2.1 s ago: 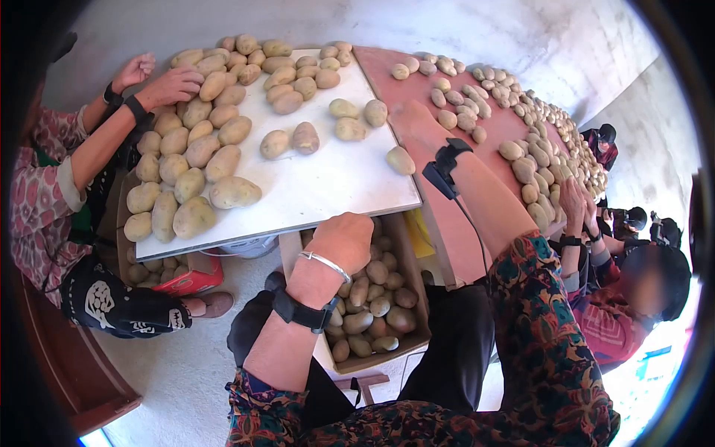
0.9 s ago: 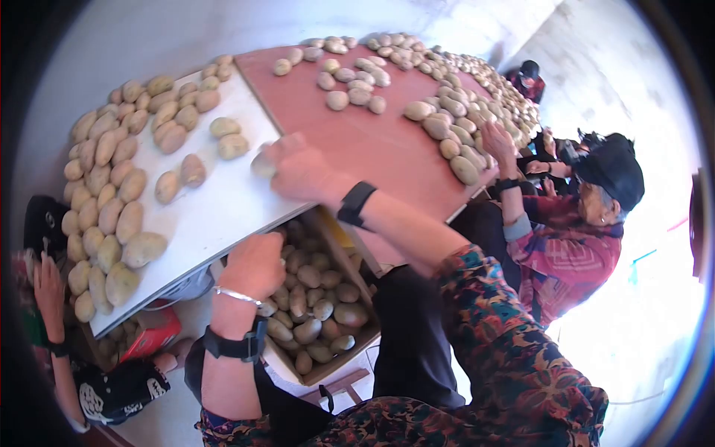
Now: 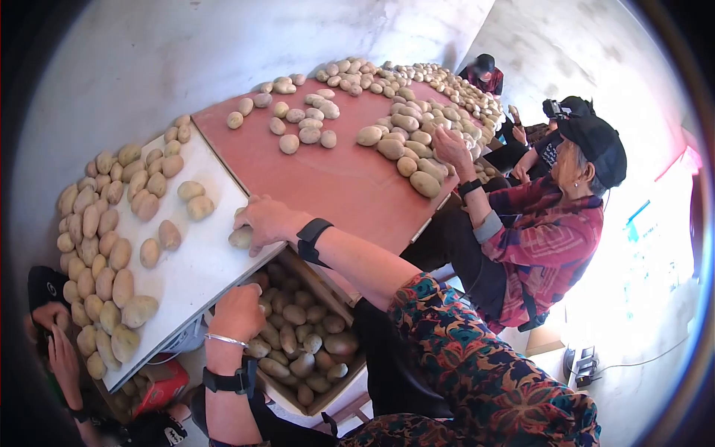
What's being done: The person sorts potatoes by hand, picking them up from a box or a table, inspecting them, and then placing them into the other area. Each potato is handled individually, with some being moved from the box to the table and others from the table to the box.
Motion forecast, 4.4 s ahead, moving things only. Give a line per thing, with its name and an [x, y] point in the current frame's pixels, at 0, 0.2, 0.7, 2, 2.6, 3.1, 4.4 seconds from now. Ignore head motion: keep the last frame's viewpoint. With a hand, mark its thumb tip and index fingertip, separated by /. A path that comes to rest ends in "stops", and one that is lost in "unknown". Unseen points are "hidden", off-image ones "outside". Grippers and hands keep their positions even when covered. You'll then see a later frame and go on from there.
large mottled pale potato: [242, 236] [242, 236] [242, 234] [251, 221] [251, 243] [263, 248] [250, 251]
right hand: [256, 257]/[236, 229] [256, 256]/[237, 228] [255, 254]/[237, 227] [244, 221]/[245, 218] [270, 226]/[252, 242] [269, 235]/[267, 247] [262, 234]/[252, 234]

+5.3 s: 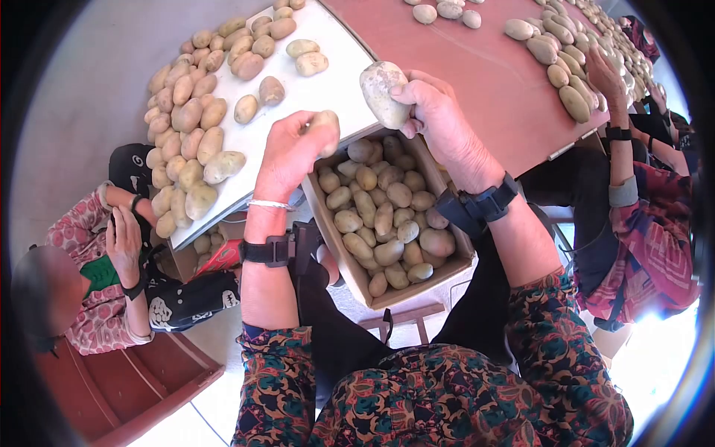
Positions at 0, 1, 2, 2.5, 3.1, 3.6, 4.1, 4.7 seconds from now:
large mottled pale potato: [385, 94] [382, 126] hidden hidden hidden hidden hidden hidden
left hand: [332, 131]/[332, 126] [295, 156]/[299, 161] [315, 162]/[311, 161] [350, 146]/[343, 140] [380, 136]/[377, 134] [358, 138]/[353, 134] [329, 118]/[323, 119] [331, 49]/[306, 26]
right hand: [396, 88]/[383, 91] [385, 105]/[373, 122] [413, 105]/[406, 107] [400, 80]/[406, 101] [392, 113]/[402, 123] [392, 133]/[393, 133] [389, 130]/[396, 133] [392, 143]/[402, 141]

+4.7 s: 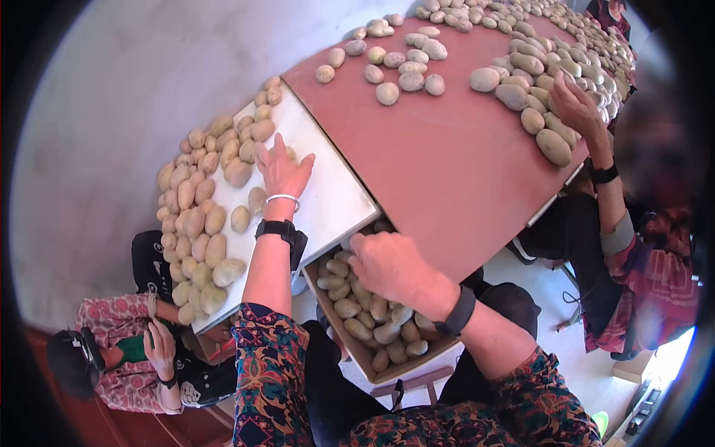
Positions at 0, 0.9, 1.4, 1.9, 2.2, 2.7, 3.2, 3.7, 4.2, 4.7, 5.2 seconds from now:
greenish-yellow oblong potato: [287, 154] hidden hidden hidden [348, 213] [350, 224] [341, 231] [342, 228] [306, 216] [297, 218] [296, 226]
yellow-tan oval potato: hidden hidden [309, 244] [349, 264] [344, 257] [342, 270] [335, 263] [328, 256] [322, 249] [342, 258] [379, 223]
left hand: [303, 156]/[277, 135] [295, 183]/[284, 169] [323, 219]/[316, 221] [322, 219]/[352, 212] [320, 217]/[350, 218] [321, 227]/[349, 225] [330, 222]/[351, 218] [329, 223]/[348, 220] [297, 221]/[323, 218] [280, 225]/[308, 218] [267, 225]/[294, 219]
right hand: [356, 260]/[367, 255] [375, 268]/[382, 259] [364, 244]/[373, 223] [336, 226]/[344, 212] [355, 197]/[338, 204] [345, 209]/[339, 212] [334, 233]/[347, 224] [332, 247]/[346, 226] [328, 265]/[330, 238] [335, 240]/[324, 251] [398, 183]/[368, 216]

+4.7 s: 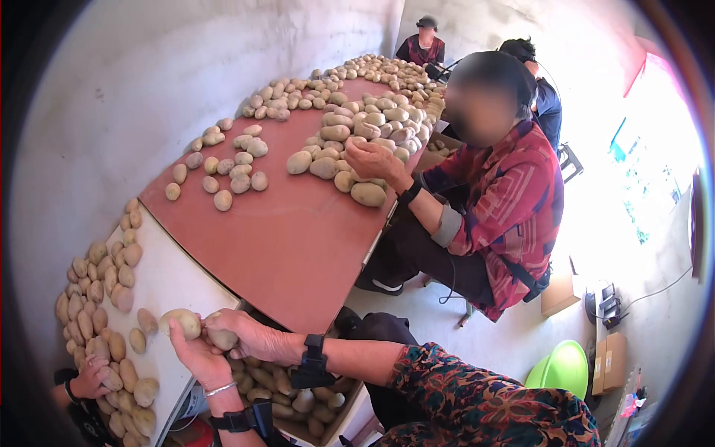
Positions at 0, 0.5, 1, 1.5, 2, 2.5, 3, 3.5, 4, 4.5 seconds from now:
greenish-yellow oblong potato: [181, 324] [181, 334] [196, 319] [194, 318] [181, 336] [180, 334] [181, 335] [192, 328] [190, 331] [190, 335]
yellow-tan oval potato: [221, 334] [238, 299] [237, 296] [231, 301] [229, 305] [228, 304] [230, 295] [224, 290] [223, 314] [222, 316]
left hand: [168, 323]/[188, 315] [159, 326]/[177, 318] [178, 319]/[184, 299] [180, 320]/[185, 306] [160, 325]/[184, 319] [160, 329]/[178, 313] [161, 329]/[179, 314] [173, 320]/[186, 313] [169, 319]/[192, 305] [169, 321]/[184, 317]
right hand: [209, 319]/[207, 334] [240, 263]/[228, 296] [240, 261]/[228, 296] [230, 267]/[224, 301] [224, 270]/[214, 299] [224, 271]/[215, 300] [228, 260]/[215, 287] [228, 253]/[208, 283] [211, 276]/[208, 313] [210, 284]/[208, 315]

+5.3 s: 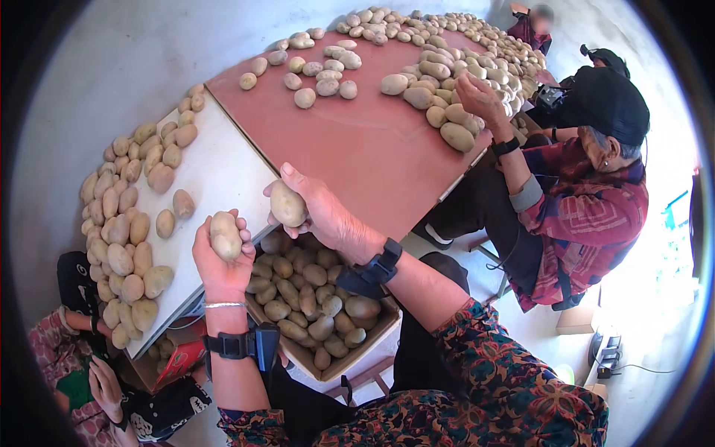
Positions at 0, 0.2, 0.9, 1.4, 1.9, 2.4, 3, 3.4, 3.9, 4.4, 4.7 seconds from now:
greenish-yellow oblong potato: [226, 236] [226, 236] [234, 240] [243, 237] [250, 245] [242, 239] [250, 224] [261, 214] [263, 207] [265, 213] [262, 215]
yellow-tan oval potato: [287, 205] [290, 208] [289, 209] [289, 210] [288, 214] [288, 221] [292, 270] [295, 243] [301, 232] [307, 223] [299, 220]
left hand: [209, 216]/[232, 211] [210, 218]/[235, 212] [219, 212]/[230, 218] [228, 214]/[240, 215] [238, 212]/[244, 219] [224, 209]/[236, 215] [226, 204]/[236, 204] [237, 200]/[245, 197] [243, 209]/[243, 204] [246, 225]/[236, 220] [245, 228]/[235, 225]
right hand: [290, 161]/[268, 196] [290, 163]/[269, 200] [293, 163]/[269, 201] [292, 166]/[269, 203] [289, 172]/[272, 210] [282, 180]/[276, 223] [254, 245]/[269, 267] [267, 201]/[274, 232] [266, 214]/[273, 213] [274, 222]/[270, 207] [273, 226]/[265, 206]

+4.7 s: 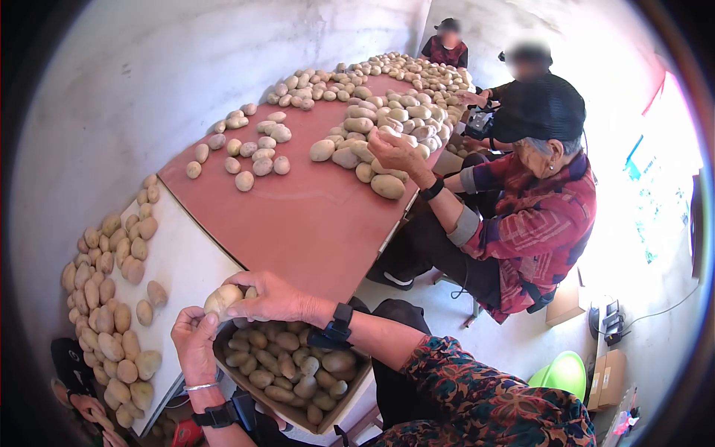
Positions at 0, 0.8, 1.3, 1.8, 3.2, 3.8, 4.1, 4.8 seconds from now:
greenish-yellow oblong potato: [222, 302] [217, 299] [224, 293] [219, 295] [188, 304] [194, 304] [193, 305] [194, 318]
yellow-tan oval potato: [252, 302] [251, 306] [259, 307] [260, 315] [247, 309] [242, 305] [246, 294] [241, 295]
left hand: [210, 314]/[202, 312] [197, 306]/[209, 316] [232, 317]/[227, 315] [227, 312]/[221, 289] [177, 298]/[188, 287] [182, 297]/[192, 287] [177, 296]/[192, 288] [169, 313]/[186, 297]
right hand: [231, 311]/[223, 294] [227, 316]/[217, 285] [235, 309]/[228, 284] [234, 293]/[227, 302] [229, 286]/[230, 298] [240, 313]/[224, 295] [245, 303]/[232, 283] [231, 269]/[220, 284]

